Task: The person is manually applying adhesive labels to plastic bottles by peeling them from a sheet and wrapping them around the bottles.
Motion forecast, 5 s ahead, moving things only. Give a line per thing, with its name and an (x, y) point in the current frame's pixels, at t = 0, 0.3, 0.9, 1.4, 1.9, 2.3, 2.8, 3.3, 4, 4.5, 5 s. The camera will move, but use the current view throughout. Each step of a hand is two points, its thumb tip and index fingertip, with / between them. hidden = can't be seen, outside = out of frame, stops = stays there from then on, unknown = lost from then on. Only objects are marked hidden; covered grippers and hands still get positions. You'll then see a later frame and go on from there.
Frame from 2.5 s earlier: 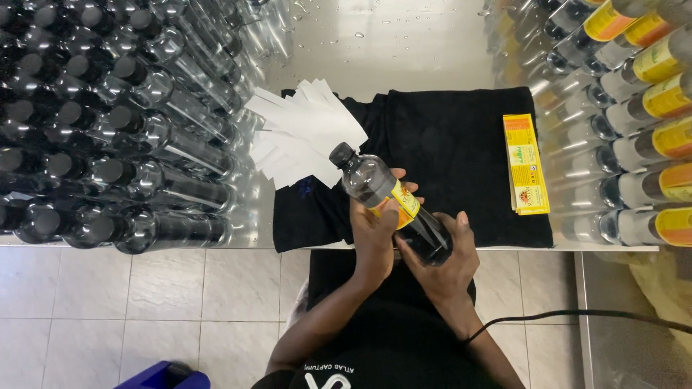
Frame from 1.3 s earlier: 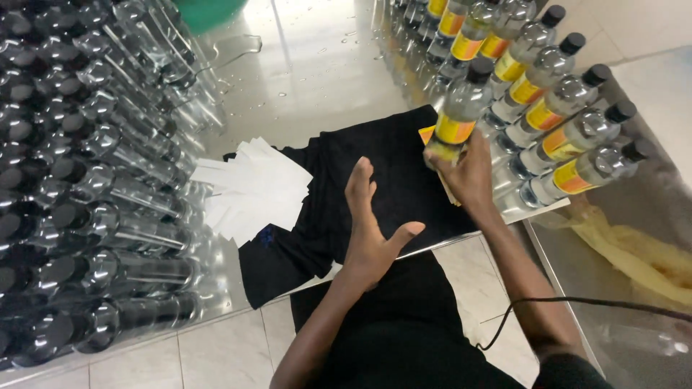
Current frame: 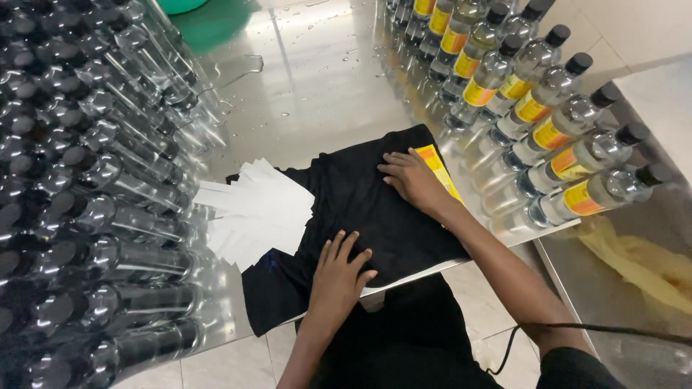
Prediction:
clear plastic bottle with black cap: hidden hidden hidden hidden (227, 75) (360, 191) (368, 216) stops
yellow and orange adhesive label: (438, 171) (438, 171) (438, 171) (438, 171) (438, 171) (438, 171) (425, 212) (368, 237) (371, 260) (384, 243) (391, 258)
white backing paper strip: hidden hidden hidden hidden hidden hidden hidden (392, 205) (402, 249) (404, 245) (405, 271)
left hand: (376, 272)/(370, 253) (358, 271)/(355, 256) (194, 159)/(172, 134) (127, 17)/outside (183, 25)/(180, 37) (339, 138)/(326, 122) (366, 166)/(352, 157) (343, 217)/(339, 204) (385, 253)/(381, 241) (368, 243)/(366, 233) (389, 244)/(367, 215)
right hand: (385, 178)/(376, 170) (369, 181)/(360, 171) (348, 260)/(338, 244) (409, 290)/(401, 276) (424, 243)/(428, 217) (424, 241)/(424, 217) (448, 208)/(442, 201) (445, 219)/(440, 209) (387, 263)/(386, 241) (434, 237)/(432, 240) (440, 252)/(431, 226)

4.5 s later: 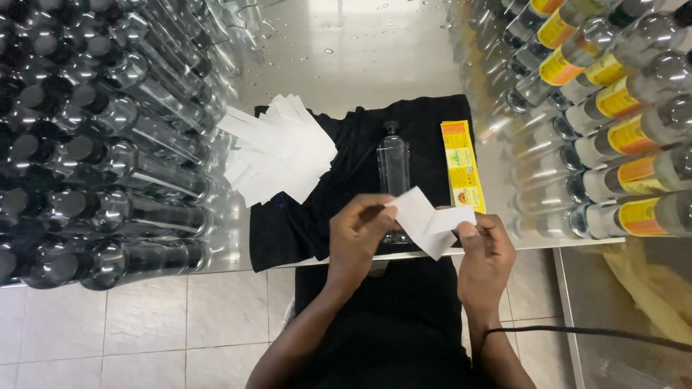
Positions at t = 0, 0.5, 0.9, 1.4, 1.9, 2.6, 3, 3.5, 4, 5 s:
yellow and orange adhesive label: (435, 218) (430, 226) (457, 221) (421, 250) (446, 195) (381, 195) (395, 195) (407, 191) stops
white backing paper strip: (427, 221) (422, 247) (456, 228) (439, 209) (333, 162) (286, 155) stops
left hand: (394, 211)/(394, 200) (418, 218)/(402, 181) (388, 239)/(391, 229) (423, 264)/(427, 238) (277, 141)/(285, 137) (345, 193)/(368, 177) (360, 193)/(357, 178) (382, 189)/(379, 184) (378, 178)/(373, 166) (378, 191)/(371, 177)
right hand: (466, 221)/(461, 224) (472, 239)/(468, 209) (532, 228)/(526, 225) (432, 252)/(432, 246) (501, 226)/(507, 214) (424, 245)/(409, 246) (496, 209)/(469, 175) (434, 189)/(430, 187) (422, 178)/(423, 173) (423, 179)/(421, 169)

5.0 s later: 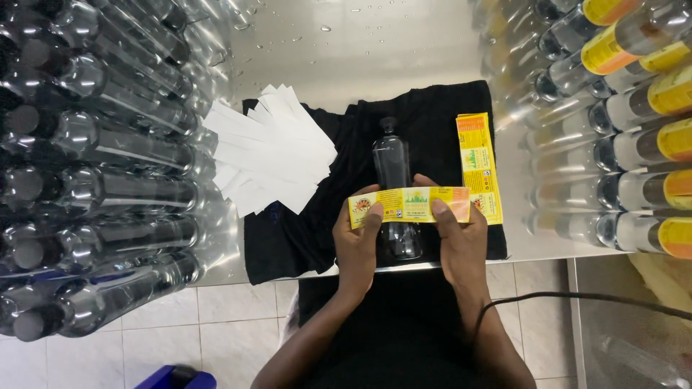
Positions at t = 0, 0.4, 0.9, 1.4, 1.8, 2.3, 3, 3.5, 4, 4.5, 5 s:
yellow and orange adhesive label: (410, 204) (412, 198) (408, 188) (407, 184) (407, 183) (408, 181) (407, 180) (407, 180) (407, 181) (405, 180) (406, 198)
left hand: (382, 209)/(374, 188) (384, 199)/(377, 184) (380, 190)/(378, 188) (381, 184)/(376, 184) (381, 183)/(376, 184) (380, 181)/(377, 184) (380, 181)/(375, 182) (379, 181)/(375, 181) (379, 181)/(374, 179) (385, 183)/(381, 179) (385, 200)/(377, 187)
right hand: (434, 202)/(432, 185) (438, 193)/(441, 190) (434, 184)/(436, 178) (434, 180)/(435, 177) (433, 179)/(435, 174) (433, 176)/(435, 171) (432, 175)/(435, 170) (432, 176)/(434, 171) (435, 176)/(436, 172) (422, 180)/(429, 176) (387, 249)/(398, 197)

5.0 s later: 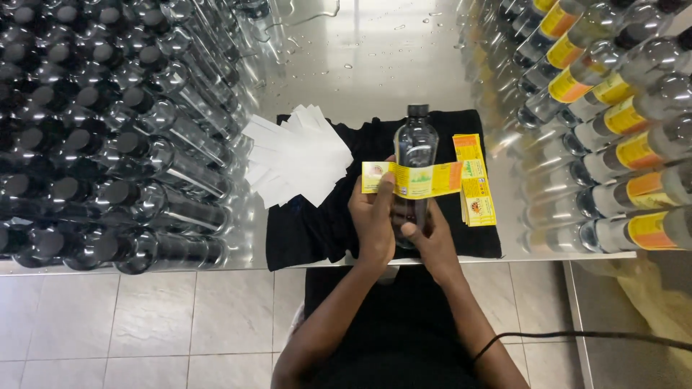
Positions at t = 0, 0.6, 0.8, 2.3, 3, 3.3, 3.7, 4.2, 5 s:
clear plastic bottle with black cap: (414, 176) (442, 191) (426, 210) (379, 235) (370, 239) (372, 240) (371, 240) (371, 239) (373, 212)
yellow and orange adhesive label: (413, 180) (441, 213) (429, 234) (381, 259) (373, 263) (375, 264) (375, 263) (374, 261) (370, 225)
left hand: (397, 175)/(389, 171) (411, 240)/(404, 202) (394, 232)/(405, 203) (352, 221)/(383, 220) (334, 220)/(382, 225) (365, 216)/(389, 222) (356, 213)/(384, 221) (368, 217)/(401, 231) (343, 209)/(393, 195)
right hand: (397, 220)/(406, 188) (418, 231)/(440, 207) (410, 232)/(450, 204) (394, 243)/(421, 218) (387, 252)/(413, 226) (388, 262)/(412, 232) (384, 267)/(408, 233) (381, 271)/(410, 237) (383, 297)/(387, 217)

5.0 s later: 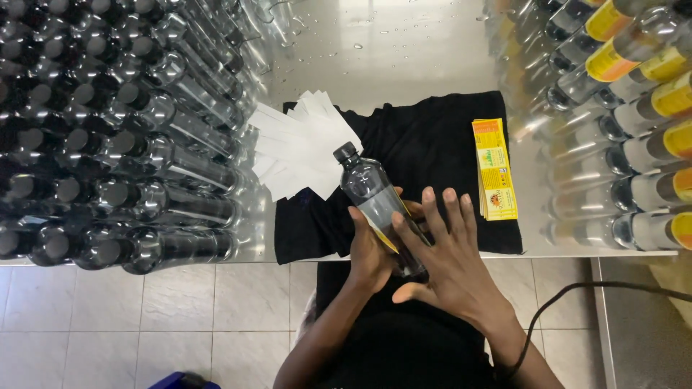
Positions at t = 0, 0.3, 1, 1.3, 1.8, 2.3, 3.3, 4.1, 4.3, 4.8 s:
clear plastic bottle with black cap: (381, 211) (380, 208) (367, 205) (374, 214) (385, 216) (384, 208) (385, 219) (386, 224) (390, 223) (391, 222)
yellow and orange adhesive label: (377, 225) (383, 230) (363, 216) (369, 226) (379, 228) (380, 216) (389, 234) stops
left hand: (349, 208)/(403, 192) (353, 215)/(405, 196) (330, 202)/(379, 178) (334, 205)/(395, 186) (350, 204)/(407, 193) (353, 203)/(397, 178) (370, 226)/(380, 199) (370, 223)/(376, 188) (385, 229)/(382, 189) (397, 242)/(375, 190)
right hand: (391, 301)/(395, 217) (380, 278)/(397, 202) (435, 273)/(436, 242) (400, 283)/(394, 232) (418, 294)/(402, 255) (467, 254)/(462, 247) (391, 279)/(417, 213) (398, 280)/(433, 214) stops

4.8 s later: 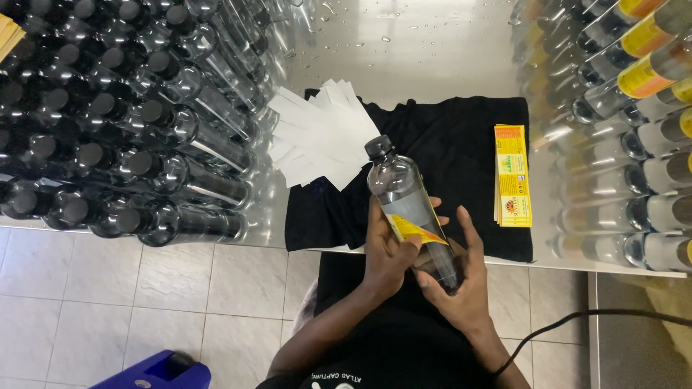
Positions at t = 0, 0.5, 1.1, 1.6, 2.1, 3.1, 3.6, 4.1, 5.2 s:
left hand: (420, 235)/(400, 183) (407, 221)/(399, 179) (416, 228)/(390, 176) (401, 219)/(395, 179) (407, 219)/(402, 176) (417, 220)/(395, 177) (405, 216)/(399, 177) (420, 216)/(403, 177) (416, 211)/(409, 179)

